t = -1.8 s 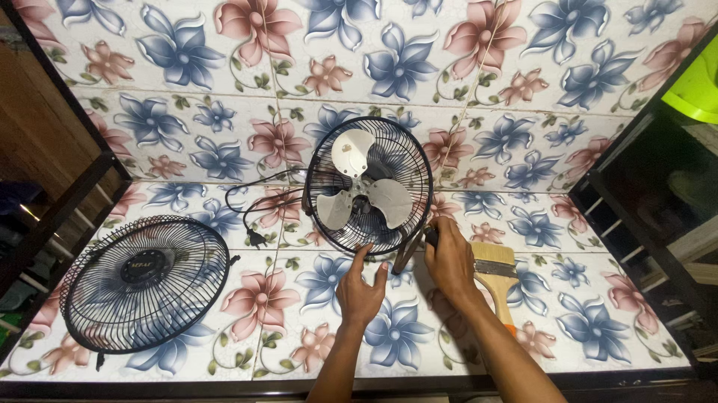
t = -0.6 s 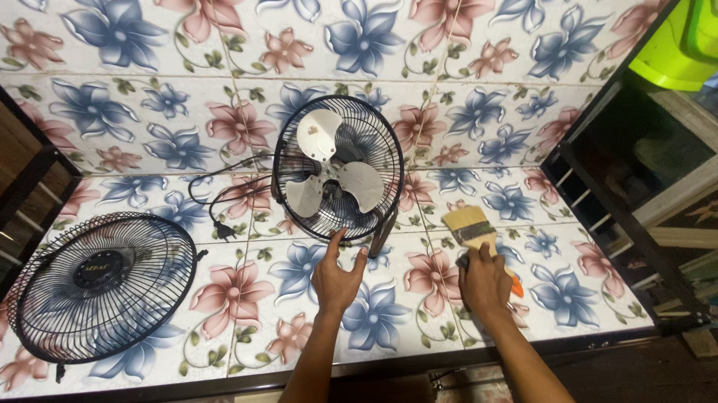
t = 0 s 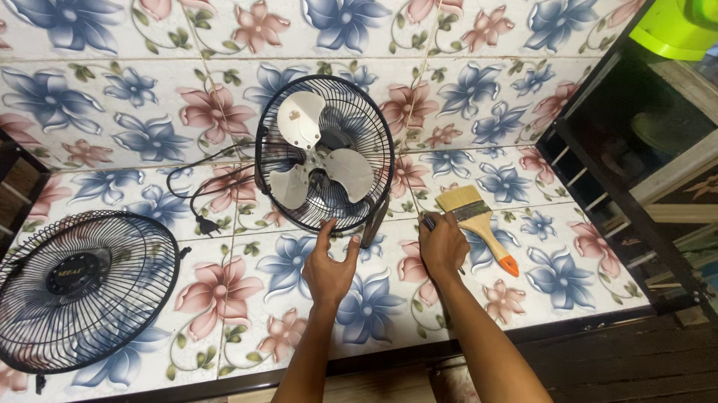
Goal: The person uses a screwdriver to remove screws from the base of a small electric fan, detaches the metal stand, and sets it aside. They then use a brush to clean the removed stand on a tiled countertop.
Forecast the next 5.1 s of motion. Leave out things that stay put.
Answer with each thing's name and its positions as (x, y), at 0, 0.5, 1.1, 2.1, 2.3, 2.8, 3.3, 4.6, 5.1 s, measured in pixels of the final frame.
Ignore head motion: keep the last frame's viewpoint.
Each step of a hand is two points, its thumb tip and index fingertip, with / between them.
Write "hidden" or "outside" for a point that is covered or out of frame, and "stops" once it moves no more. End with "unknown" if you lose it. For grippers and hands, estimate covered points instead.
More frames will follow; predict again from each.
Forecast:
small black electric fan with stand: (324, 156) (322, 155) (323, 155) (323, 153) (323, 154) (323, 156) (324, 156) (304, 173) (300, 164)
black-handled screwdriver: (430, 224) (426, 224) (427, 223) (428, 221) (428, 222) (406, 247) (376, 255) (378, 252) (380, 251)
left hand: (357, 240)/(333, 221) (357, 238)/(333, 220) (356, 238)/(333, 220) (358, 238)/(332, 218) (358, 238)/(333, 219) (360, 238)/(334, 219) (297, 223)/(296, 230) (231, 198)/(252, 208) (243, 207)/(256, 232)
right hand: (422, 223)/(426, 217) (419, 219)/(423, 214) (421, 221)/(424, 216) (422, 220)/(425, 215) (421, 219)/(426, 217) (400, 240)/(402, 230) (363, 247)/(378, 249) (376, 244)/(379, 238) (377, 243)/(381, 241)

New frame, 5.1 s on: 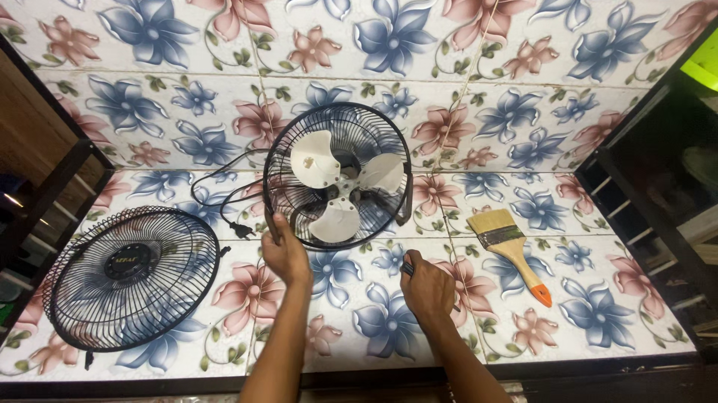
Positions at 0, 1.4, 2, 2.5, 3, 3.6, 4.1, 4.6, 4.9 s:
small black electric fan with stand: (338, 177) (363, 168) (353, 168) stops
black-handled screwdriver: (407, 268) (402, 269) (372, 291) (355, 275) (340, 271) (290, 247) stops
left hand: (280, 214)/(289, 238) (367, 250)/(353, 242) (382, 299)/(371, 284) (349, 298)/(343, 293) (323, 298)/(322, 287) (272, 278)/(271, 266) stops
right hand: (405, 259)/(409, 258) (400, 260)/(408, 262) (355, 301)/(371, 273) (360, 288)/(380, 270) (363, 272)/(369, 256) (306, 259)/(305, 244) (290, 244)/(284, 236) stops

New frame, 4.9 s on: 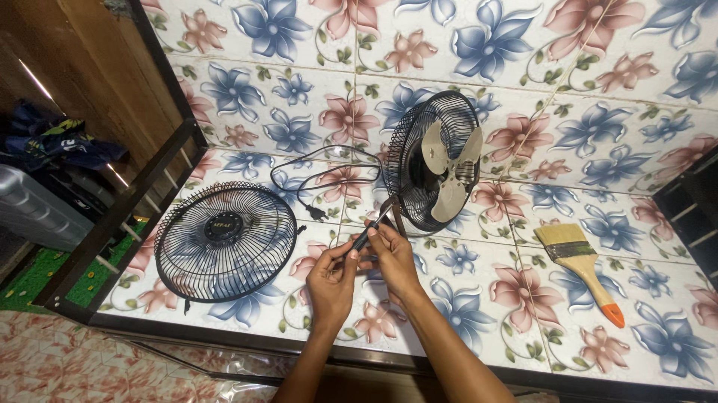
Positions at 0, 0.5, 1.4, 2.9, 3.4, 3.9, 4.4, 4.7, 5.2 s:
black-handled screwdriver: (367, 234) (368, 234) (369, 234) (375, 217) stops
left hand: (355, 255)/(355, 245) (356, 255)/(356, 245) (356, 256)/(357, 246) (377, 224)/(364, 222) (378, 221)/(365, 217) (376, 217)/(364, 221) (378, 218)/(362, 215) (380, 213)/(363, 212) (384, 216)/(370, 206)
right hand: (371, 230)/(361, 223) (371, 230)/(363, 222) (373, 230)/(363, 223) (432, 223)/(421, 233) (423, 229)/(414, 232) (403, 237)/(405, 239) stops

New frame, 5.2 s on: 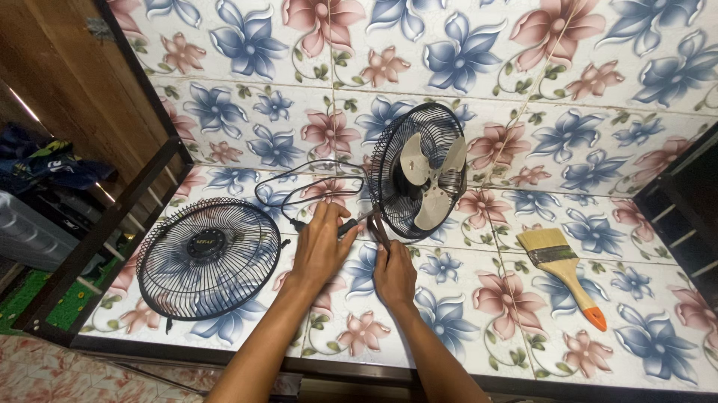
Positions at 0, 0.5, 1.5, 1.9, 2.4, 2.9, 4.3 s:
left hand: (358, 227)/(344, 218) (355, 219)/(342, 224) (354, 226)/(341, 225) (359, 227)/(347, 221) (358, 232)/(346, 217) (356, 231)/(347, 214) (343, 234)/(336, 224)

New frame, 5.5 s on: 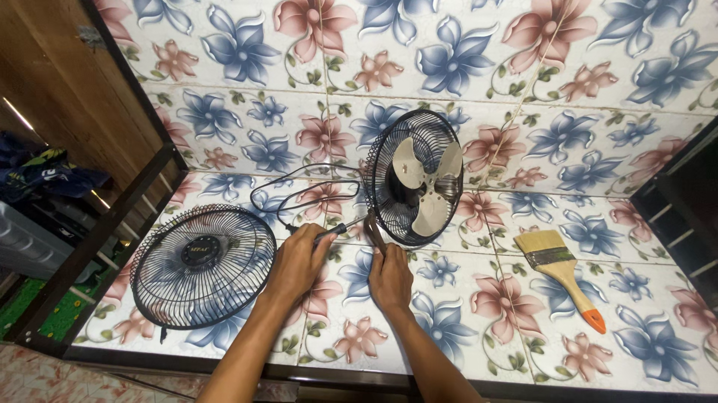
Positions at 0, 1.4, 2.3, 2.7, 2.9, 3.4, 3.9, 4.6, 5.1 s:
black-handled screwdriver: (337, 229) (338, 231) (338, 228) (341, 228) (339, 229) (338, 228) (338, 228) (348, 217) (360, 213)
left hand: (332, 237)/(324, 235) (335, 241)/(323, 235) (334, 234)/(322, 219) (332, 227)/(323, 232) (337, 236)/(323, 227) (335, 236)/(326, 224) (335, 235)/(325, 227) (362, 225)/(352, 221) (372, 218)/(362, 227)
right hand: (377, 250)/(382, 253) (377, 250)/(383, 254) (379, 250)/(384, 254) (378, 250)/(383, 254) (378, 250)/(384, 254) (378, 250)/(383, 253) (378, 251)/(383, 253) (421, 253)/(407, 251) (418, 238)/(413, 230)

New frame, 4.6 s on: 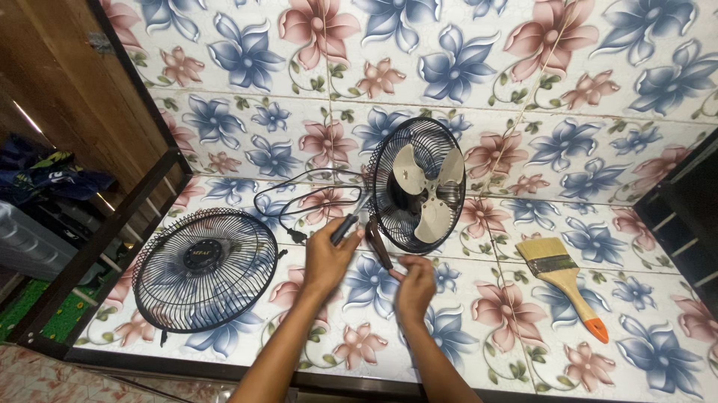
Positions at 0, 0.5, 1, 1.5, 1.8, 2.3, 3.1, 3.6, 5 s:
small black electric fan with stand: (416, 186) (413, 184) (417, 182) (417, 185) (415, 189) (411, 196) (401, 218) stops
black-handled screwdriver: (349, 223) (361, 219) (371, 216) (362, 227) (365, 253) (376, 274) (386, 278) (415, 295) (458, 284)
left hand: (363, 231)/(353, 227) (373, 224)/(363, 232) (373, 221)/(369, 226) (368, 231)/(367, 234) (372, 257)/(370, 258) (383, 276)/(381, 276) (392, 281)/(391, 284) (422, 296)/(417, 297) (465, 291)/(454, 296)
right hand: (421, 259)/(408, 256) (419, 244)/(414, 236) (421, 244)/(417, 232) (420, 247)/(417, 235) (419, 248)/(416, 238) (413, 253)/(422, 246) (420, 261)/(427, 263) (430, 289)/(420, 292) (502, 267)/(505, 263)

